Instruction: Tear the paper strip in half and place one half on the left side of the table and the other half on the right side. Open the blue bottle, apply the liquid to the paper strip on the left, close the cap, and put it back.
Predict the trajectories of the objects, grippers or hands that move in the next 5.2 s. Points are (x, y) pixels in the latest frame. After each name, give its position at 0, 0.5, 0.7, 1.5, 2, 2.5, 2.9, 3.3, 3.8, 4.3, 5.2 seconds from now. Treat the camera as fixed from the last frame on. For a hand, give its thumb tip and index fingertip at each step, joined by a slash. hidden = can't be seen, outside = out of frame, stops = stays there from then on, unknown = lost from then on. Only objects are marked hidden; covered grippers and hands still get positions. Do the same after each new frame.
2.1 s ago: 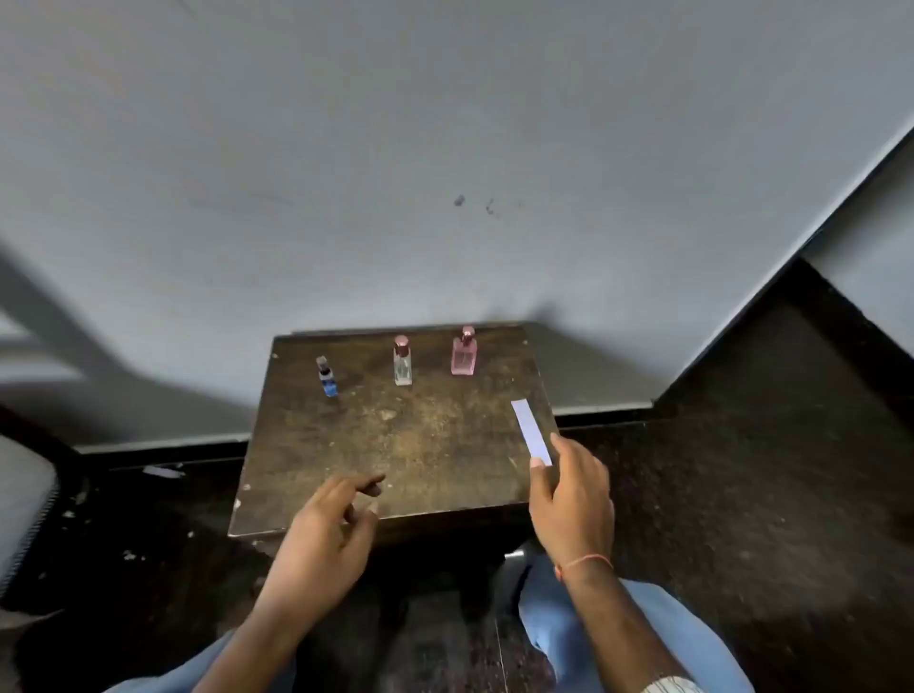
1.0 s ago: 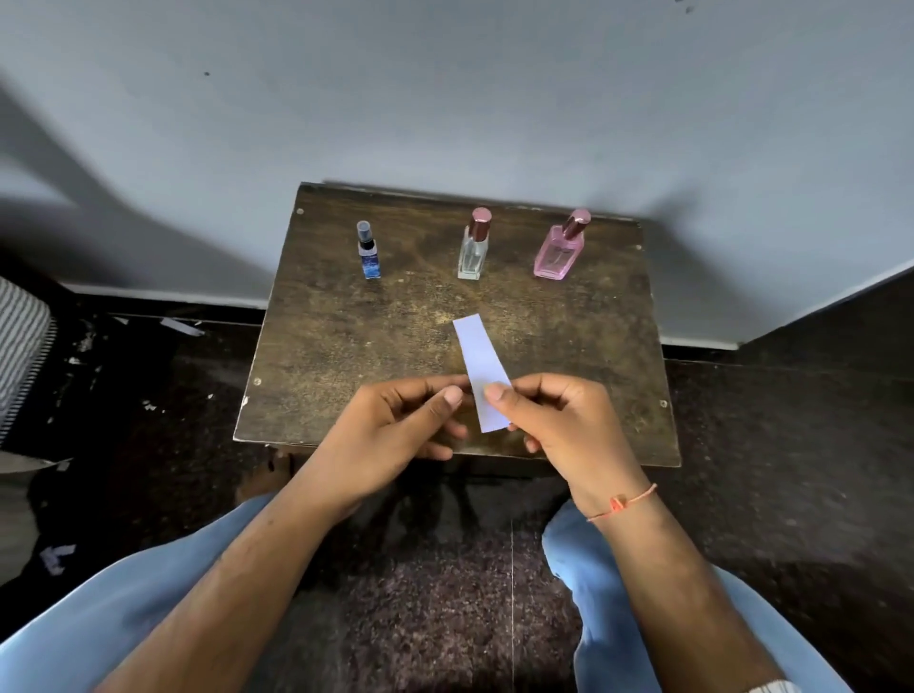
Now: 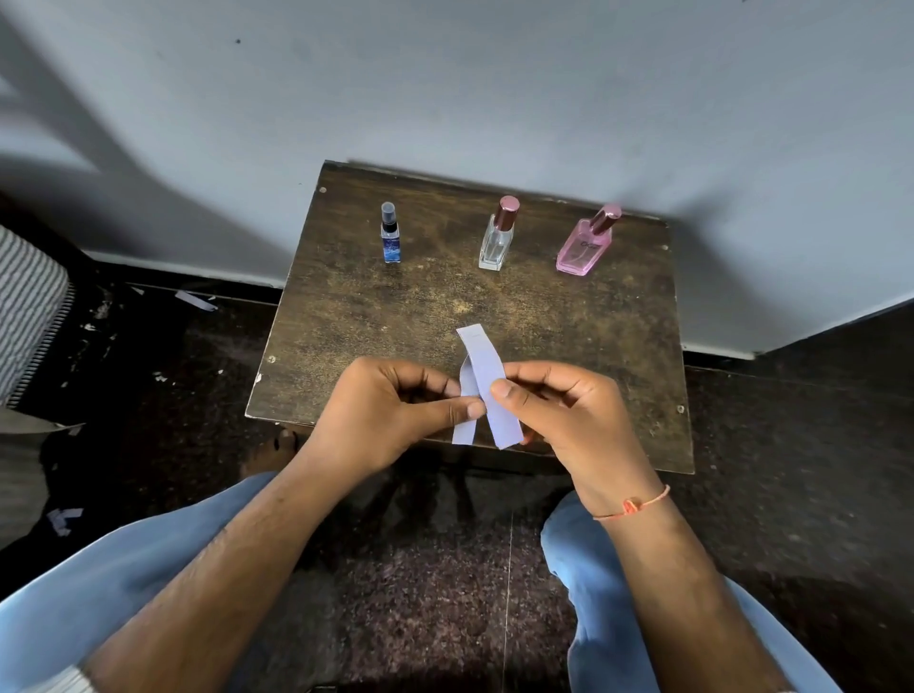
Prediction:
stapled stack of white paper strips: (490, 386) (495, 400) (488, 408) (508, 437) (529, 419) (652, 390) (652, 384) (656, 375) stops
single white paper strip: (467, 400) hidden hidden hidden (486, 411) (503, 382) (484, 377) (408, 375) (434, 391) stops
small blue spray bottle: (390, 240) (390, 240) (390, 240) (390, 240) (390, 240) (390, 240) (390, 240) (390, 240) (390, 240) (394, 240) (511, 354)
small clear plastic cap: (388, 212) (388, 212) (388, 212) (388, 212) (388, 212) (388, 212) (388, 212) (388, 212) (388, 212) (390, 215) (507, 328)
left hand: (473, 408)/(464, 400) (456, 387)/(462, 349) (450, 379)/(463, 355) (468, 382)/(477, 374) (470, 361)/(483, 348) (462, 351)/(462, 326) (446, 363)/(455, 346) (418, 378)/(422, 338) (384, 279)/(359, 239) (402, 249)/(388, 221) (516, 373)/(510, 345)
right hand: (499, 387)/(497, 372) (495, 405)/(490, 397) (485, 413)/(484, 407) (492, 394)/(486, 394) (512, 379)/(507, 379) (642, 362)/(641, 346) (648, 367)/(651, 342) (627, 354)/(661, 320) (592, 348)/(599, 320) (551, 366)/(552, 339) (512, 377)/(516, 338)

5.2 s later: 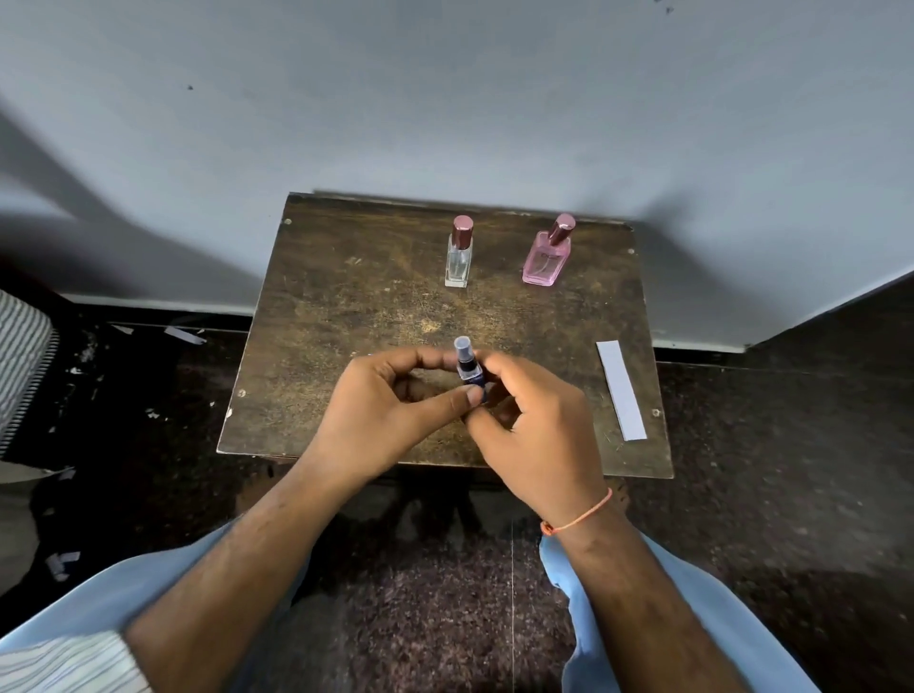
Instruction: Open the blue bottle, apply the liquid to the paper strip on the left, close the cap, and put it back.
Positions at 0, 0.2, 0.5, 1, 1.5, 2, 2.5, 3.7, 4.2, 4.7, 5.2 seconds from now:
single white paper strip: (354, 427) (354, 427) (354, 427) (354, 427) (354, 427) (354, 427) (354, 427) (368, 413) (416, 414) (446, 418) (432, 392)
small blue spray bottle: (471, 373) (467, 379) (461, 390) (468, 385) (468, 385) (465, 382) (490, 366) (526, 361) (519, 379) (530, 373) (510, 372)
small clear plastic cap: (464, 347) (452, 350) (439, 358) (446, 354) (445, 350) (402, 331) (360, 312) hidden hidden (344, 345) (344, 345)
left hand: (475, 392)/(468, 364) (444, 364)/(447, 346) (431, 367)/(440, 343) (438, 361)/(449, 352) (440, 361)/(458, 356) (429, 351)/(450, 348) (367, 316)/(368, 295) (399, 383)/(380, 366) (447, 396)/(434, 382) (457, 416)/(457, 411) (440, 385)/(441, 391)
right hand: (477, 395)/(478, 356) (461, 392)/(465, 362) (452, 398)/(456, 373) (457, 394)/(461, 370) (458, 393)/(464, 372) (450, 388)/(454, 368) (479, 372)/(471, 364) (524, 355)/(493, 350) (465, 376)/(470, 367) (483, 367)/(484, 369) (501, 355)/(482, 351)

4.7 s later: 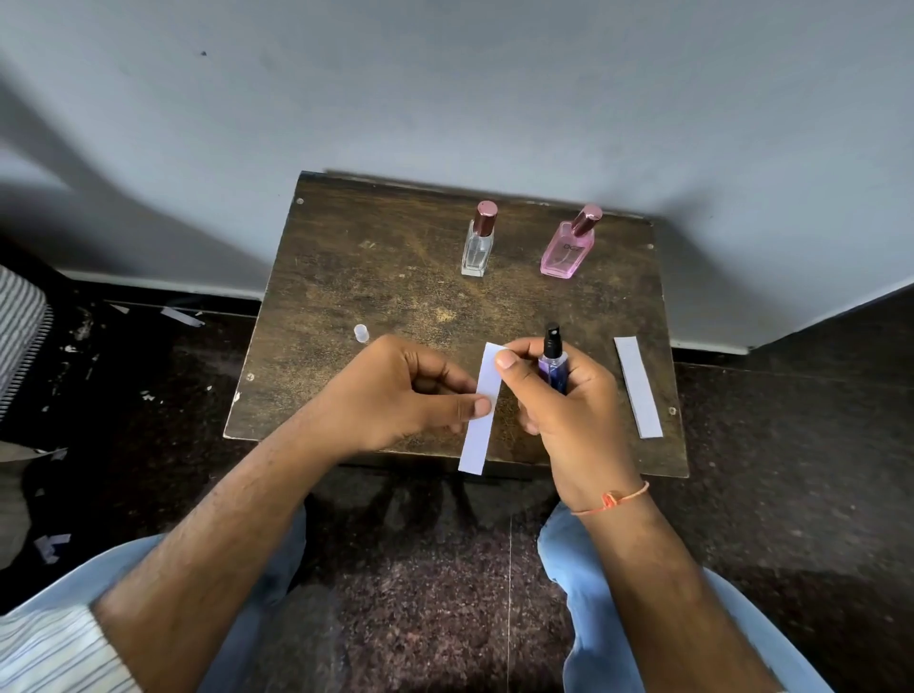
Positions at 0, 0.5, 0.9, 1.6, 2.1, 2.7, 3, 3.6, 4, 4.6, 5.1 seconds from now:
single white paper strip: (483, 409) (468, 382) (478, 388) (487, 399) (486, 398) (485, 400) (466, 359) (432, 341) (398, 328) (356, 336) (344, 321)
small blue spray bottle: (553, 366) (534, 364) (544, 371) (563, 382) (565, 382) (545, 382) (535, 382) (490, 373) (449, 352) (393, 348) (380, 354)
small clear plastic cap: (361, 333) (361, 333) (361, 333) (361, 333) (361, 333) (361, 333) (361, 333) (361, 333) (348, 329) (332, 328) (330, 336)
left hand: (476, 408)/(475, 403) (459, 376)/(458, 382) (467, 378)/(468, 383) (477, 388)/(480, 391) (476, 387)/(480, 391) (479, 389)/(482, 393) (455, 352)/(462, 356) (373, 332)/(359, 302) (358, 329)/(360, 316) (339, 340)/(351, 321) (334, 342)/(351, 330)
right hand: (504, 359)/(505, 361) (527, 346)/(504, 342) (528, 329)/(522, 389) (529, 341)/(524, 356) (538, 342)/(521, 347) (547, 339)/(515, 348) (483, 366)/(487, 377) (443, 364)/(444, 376) (406, 343)/(418, 365) (361, 346)/(388, 384) (332, 352)/(372, 380)

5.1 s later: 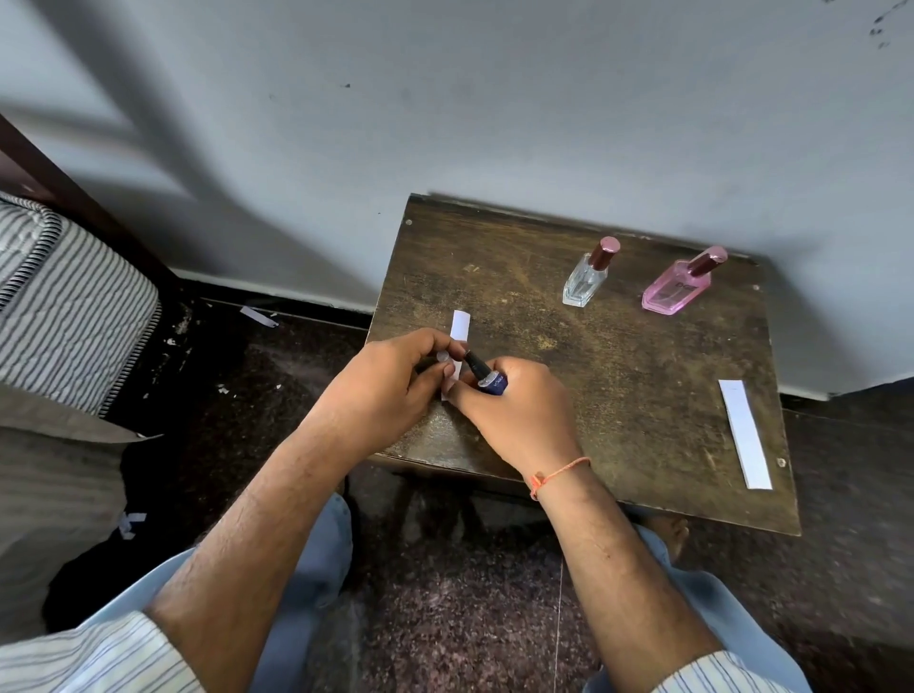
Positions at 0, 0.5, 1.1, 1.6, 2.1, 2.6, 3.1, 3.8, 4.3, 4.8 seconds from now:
single white paper strip: (457, 343) (465, 368) stops
small blue spray bottle: (490, 379) (542, 387) (621, 399) (627, 393) (590, 368) (499, 333) (469, 305) (469, 310) stops
small clear plastic cap: (443, 357) (466, 343) (581, 372) (585, 364) (568, 340) (481, 309) (469, 282) (469, 289) (483, 288) (475, 291)
left hand: (445, 363)/(462, 352) (471, 351)/(485, 343) (581, 386)/(585, 364) (583, 377)/(593, 357) (573, 381)/(579, 365) (489, 348)/(491, 316) (464, 312)/(467, 283) (463, 317)/(465, 288) (475, 355)/(453, 283) (469, 360)/(461, 305)
right hand: (445, 373)/(480, 403) (535, 396)/(530, 384) (611, 408)/(610, 382) (617, 405)/(623, 365) (593, 392)/(613, 349) (521, 368)/(522, 327) (508, 374)/(489, 301) (498, 377)/(488, 308) (514, 380)/(504, 313) (511, 390)/(504, 325)

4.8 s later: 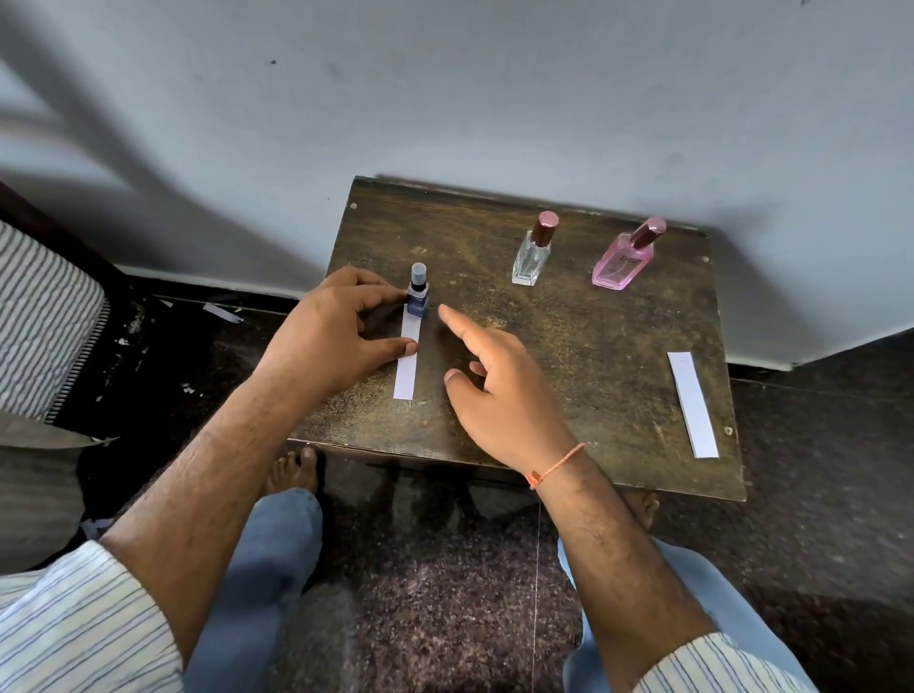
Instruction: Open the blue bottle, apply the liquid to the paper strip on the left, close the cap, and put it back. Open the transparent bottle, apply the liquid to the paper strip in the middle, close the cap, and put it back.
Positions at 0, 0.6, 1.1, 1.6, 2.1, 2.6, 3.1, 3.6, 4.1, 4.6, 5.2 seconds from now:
transparent glass perfume bottle: (531, 259) (531, 259) (531, 259) (531, 259) (531, 259) (531, 259) (569, 299) (564, 346) (532, 374) (562, 348) (562, 350)
metallic pink bottle cap: (544, 227) (544, 227) (544, 227) (544, 227) (544, 227) (544, 227) (576, 258) (577, 317) (536, 319) (516, 362) (509, 403)
left hand: (416, 344)/(406, 288) (413, 345)/(400, 292) (410, 342)/(400, 283) (431, 264)/(417, 233) (528, 297)/(491, 215) (550, 283)/(520, 226) (572, 309)/(567, 279) (545, 363)/(560, 324) (526, 336)/(538, 318) (514, 385)/(518, 356) (535, 415)/(514, 374)
right hand: (457, 372)/(448, 306) (434, 372)/(423, 302) (444, 369)/(432, 300) (515, 352)/(500, 316) (565, 360)/(558, 325) (595, 367)/(589, 331) (607, 350)/(619, 308) (555, 358)/(571, 314) (531, 384)/(534, 360) (559, 363)/(566, 329) (631, 376)/(663, 316)

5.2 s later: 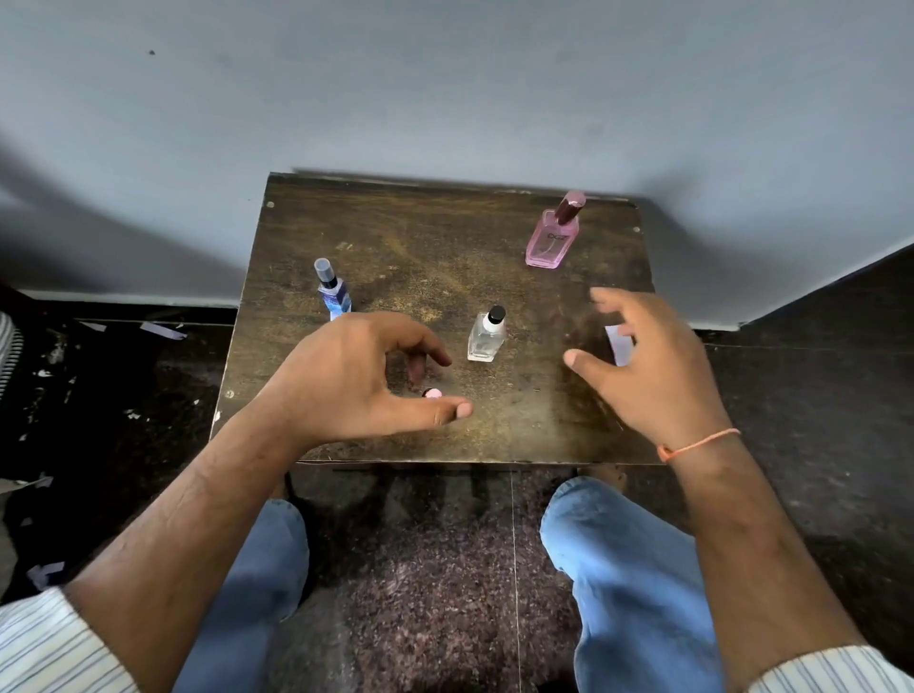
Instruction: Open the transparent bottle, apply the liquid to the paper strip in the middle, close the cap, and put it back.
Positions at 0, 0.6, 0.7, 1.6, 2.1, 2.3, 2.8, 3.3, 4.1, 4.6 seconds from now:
stapled stack of white paper strips: (621, 346) (672, 359) (642, 349) (523, 373) (522, 368) (515, 371) (528, 368) (514, 383) (498, 388) (495, 389)
left hand: (464, 406)/(445, 365) (496, 380)/(441, 409) (493, 372)/(455, 404) (476, 392)/(497, 368) (487, 380)/(500, 378) (486, 382)/(491, 376) (465, 375)/(450, 372) (474, 373)/(476, 355) (457, 363)/(469, 356) (464, 387)/(483, 326)
right hand: (568, 354)/(594, 290) (655, 350)/(672, 318) (627, 342)/(644, 305) (523, 371)/(520, 343) (521, 367)/(513, 327) (515, 370)/(508, 325) (530, 362)/(517, 319) (511, 391)/(505, 354) (497, 391)/(482, 361) (495, 393)/(483, 349)

